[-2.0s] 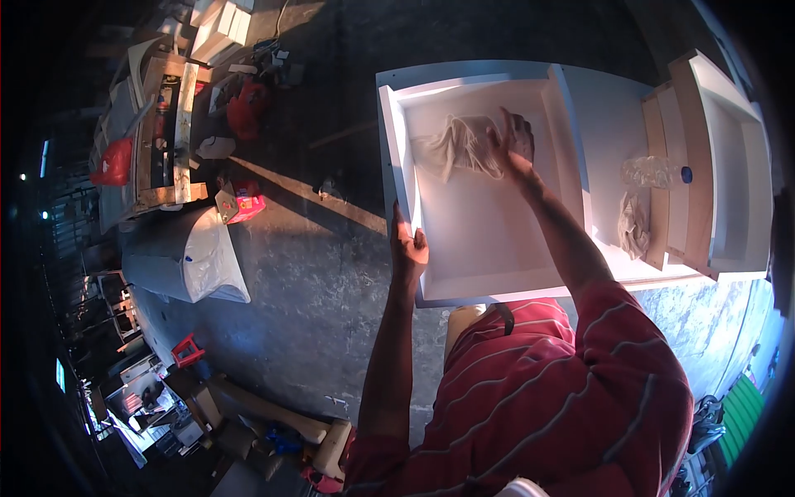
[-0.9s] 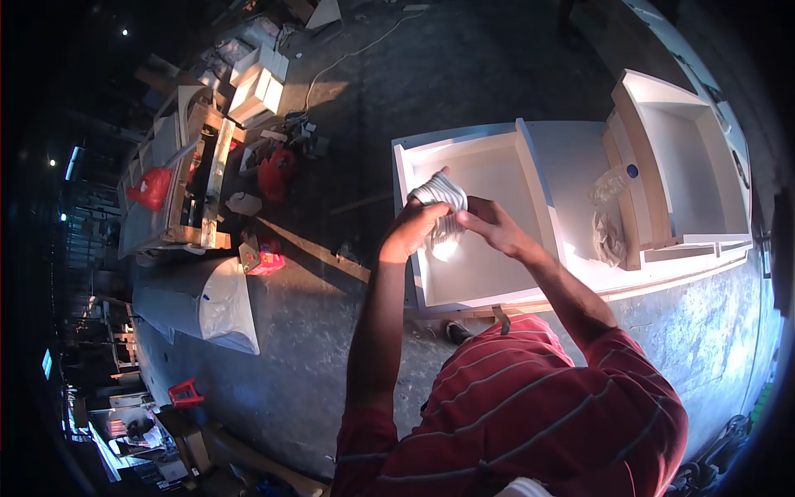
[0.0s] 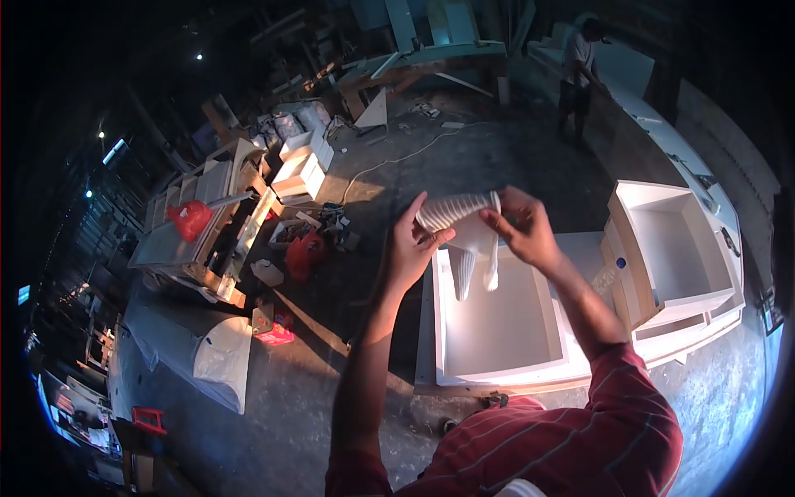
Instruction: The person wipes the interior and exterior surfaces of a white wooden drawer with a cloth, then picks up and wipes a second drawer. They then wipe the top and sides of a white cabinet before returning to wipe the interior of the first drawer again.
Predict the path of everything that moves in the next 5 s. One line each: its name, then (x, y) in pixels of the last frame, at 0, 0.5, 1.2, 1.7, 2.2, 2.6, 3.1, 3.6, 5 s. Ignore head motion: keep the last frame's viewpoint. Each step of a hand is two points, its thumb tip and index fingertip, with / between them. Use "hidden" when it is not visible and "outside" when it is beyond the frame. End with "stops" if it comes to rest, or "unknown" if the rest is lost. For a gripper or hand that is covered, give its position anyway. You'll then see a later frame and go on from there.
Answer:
white ribbed cloth: (467, 230) (497, 265) (493, 309) (482, 300) (462, 291) (462, 301) (470, 309) stops
left hand: (439, 218)/(436, 203) (459, 257)/(457, 253) (441, 312)/(431, 297) stops
right hand: (486, 213)/(486, 209) (516, 228)/(522, 226) (491, 300)/(492, 285) (480, 312)/(478, 295) (449, 286)/(447, 269) (448, 279)/(444, 265) (458, 283)/(452, 270) (452, 278)/(446, 266) (454, 274)/(446, 266)

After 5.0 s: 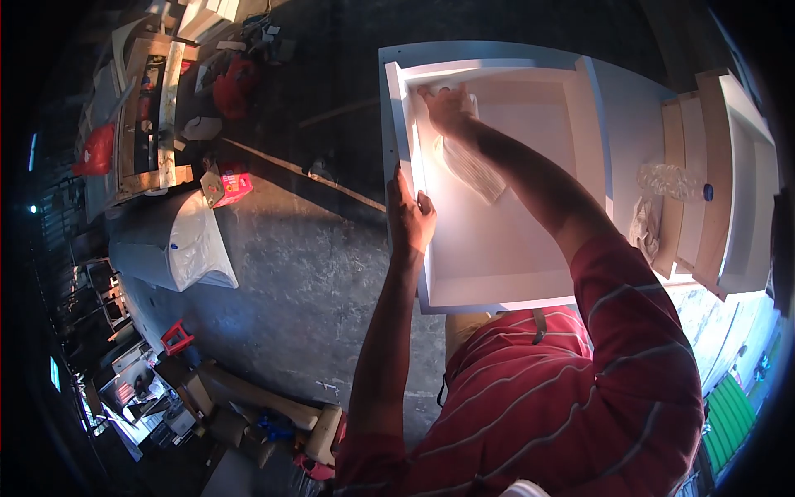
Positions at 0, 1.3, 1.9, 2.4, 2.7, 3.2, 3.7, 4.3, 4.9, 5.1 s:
white ribbed cloth: (465, 159) (486, 191) (486, 181) (490, 179) (480, 183) (477, 211) (473, 176) (501, 130) (499, 131) (494, 132)
right hand: (434, 101)/(419, 86) (454, 136)/(430, 126) (453, 137)/(426, 131) (457, 128)/(431, 120) (449, 144)/(426, 136) (456, 181)/(435, 171) (461, 166)/(459, 161) (450, 154)/(441, 125) (459, 137)/(451, 113) (456, 116)/(450, 95)

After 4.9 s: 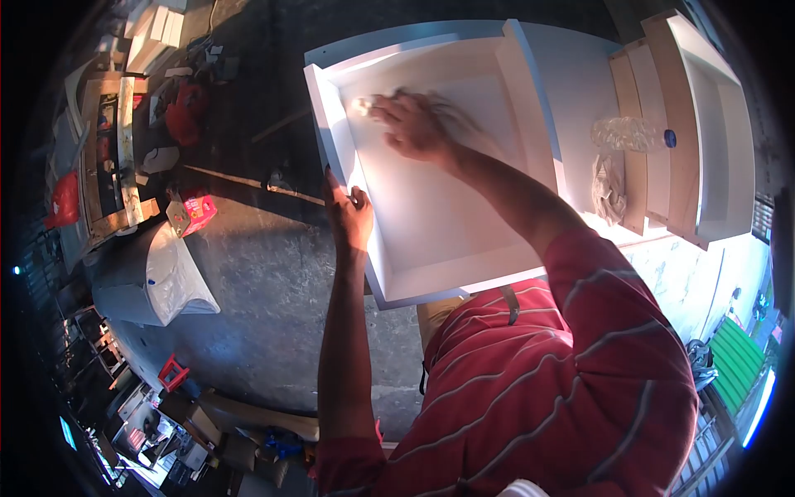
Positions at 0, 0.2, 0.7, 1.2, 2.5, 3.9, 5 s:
white ribbed cloth: (432, 112) (428, 114) (417, 114) (473, 129) (422, 149) (454, 186) (451, 219)
white wooden drawer: (441, 166) (437, 165) (439, 164) (436, 165) (439, 166) (442, 182) (451, 192)
right hand: (392, 126)/(380, 103) (387, 106)/(378, 85) (372, 112)/(371, 89) (436, 79)/(446, 59) (379, 95)/(368, 78) (423, 169)/(420, 137) (434, 252)/(414, 262)

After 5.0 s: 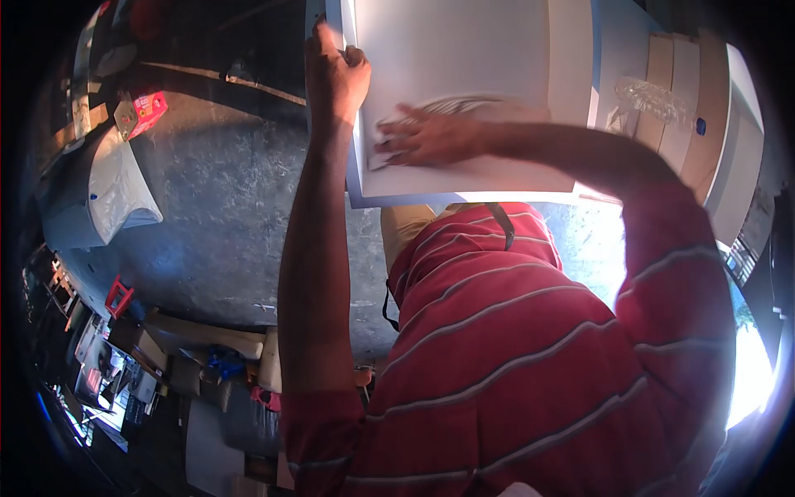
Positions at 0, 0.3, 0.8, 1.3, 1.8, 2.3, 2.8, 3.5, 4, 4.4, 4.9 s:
white ribbed cloth: (453, 116) (414, 142) (520, 165) (436, 176) (543, 192) (573, 150) outside outside outside (338, 41) outside
white wooden drawer: (470, 81) (467, 79) (456, 73) (456, 66) (460, 51) (449, 46) (454, 47) (450, 47) (470, 50) (459, 55) (427, 58)
left hand: (348, 43)/(326, 18) (347, 40)/(328, 17) (346, 37)/(326, 10) (345, 32)/(317, 2) (344, 29)/(320, 0) (343, 35)/(312, 7) (339, 46)/(305, 23) (344, 48)/(310, 26) (353, 44)/(320, 16) (396, 141)/(343, 86) (387, 161)/(348, 115)
right hand: (423, 150)/(397, 158) (419, 140)/(396, 133) (516, 195)/(498, 180) (423, 208)/(410, 187) (523, 215)/(529, 203) (585, 159)/(599, 137) outside outside outside (341, 64)/(342, 30) outside

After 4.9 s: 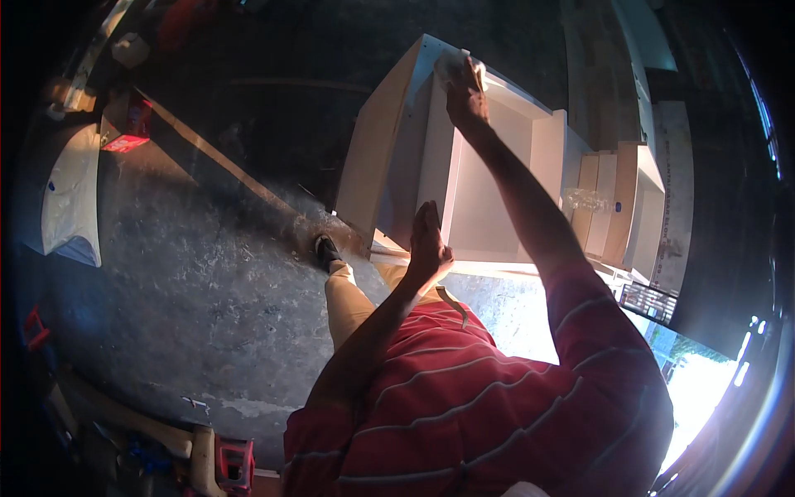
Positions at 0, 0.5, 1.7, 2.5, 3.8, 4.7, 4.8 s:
white ribbed cloth: (457, 71) (436, 86) (548, 208) (464, 95) (510, 124) (467, 112) (483, 117)
white wooden drawer: (494, 174) (490, 172) (499, 173) (472, 170) (475, 165) stops
left hand: (443, 240)/(430, 199) (440, 238)/(427, 200) (438, 235)/(427, 190) (419, 201)/(400, 174) (423, 203)/(407, 174) (419, 205)/(407, 179) (421, 206)/(406, 180)
right hand: (451, 84)/(452, 66) (449, 112)/(447, 109) (535, 212)/(550, 205) (464, 104)/(459, 90) (524, 128)/(532, 119) (484, 108)/(490, 104) (499, 112)/(503, 111)

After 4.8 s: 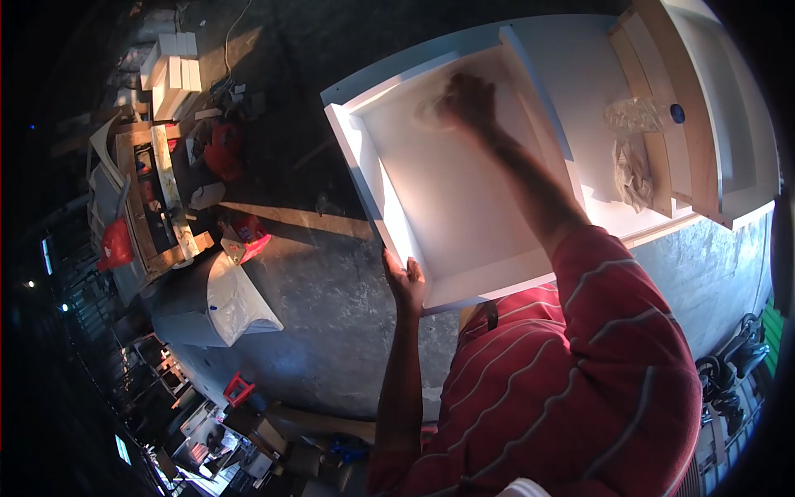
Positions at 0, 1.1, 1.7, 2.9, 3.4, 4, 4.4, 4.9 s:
white ribbed cloth: (436, 111) (436, 125) (452, 146) (406, 164) (453, 242) (442, 263) (546, 227) (632, 323)
white wooden drawer: (452, 174) (455, 177) (457, 177) (461, 179) (457, 178) (458, 183) (461, 170) (495, 208)
left hand: (410, 256)/(387, 242) (408, 256)/(386, 239) (409, 256)/(386, 238) (411, 257)/(388, 240) (410, 257)/(385, 240) (408, 254)/(384, 238) (407, 243)/(377, 228) (559, 269)/(555, 239)
right hand: (446, 92)/(455, 81) (443, 97)/(441, 94) (454, 104)/(447, 83) (402, 126)/(399, 104) (429, 230)/(422, 227) (436, 256)/(435, 254) (532, 217)/(534, 217) (643, 333)/(643, 325)

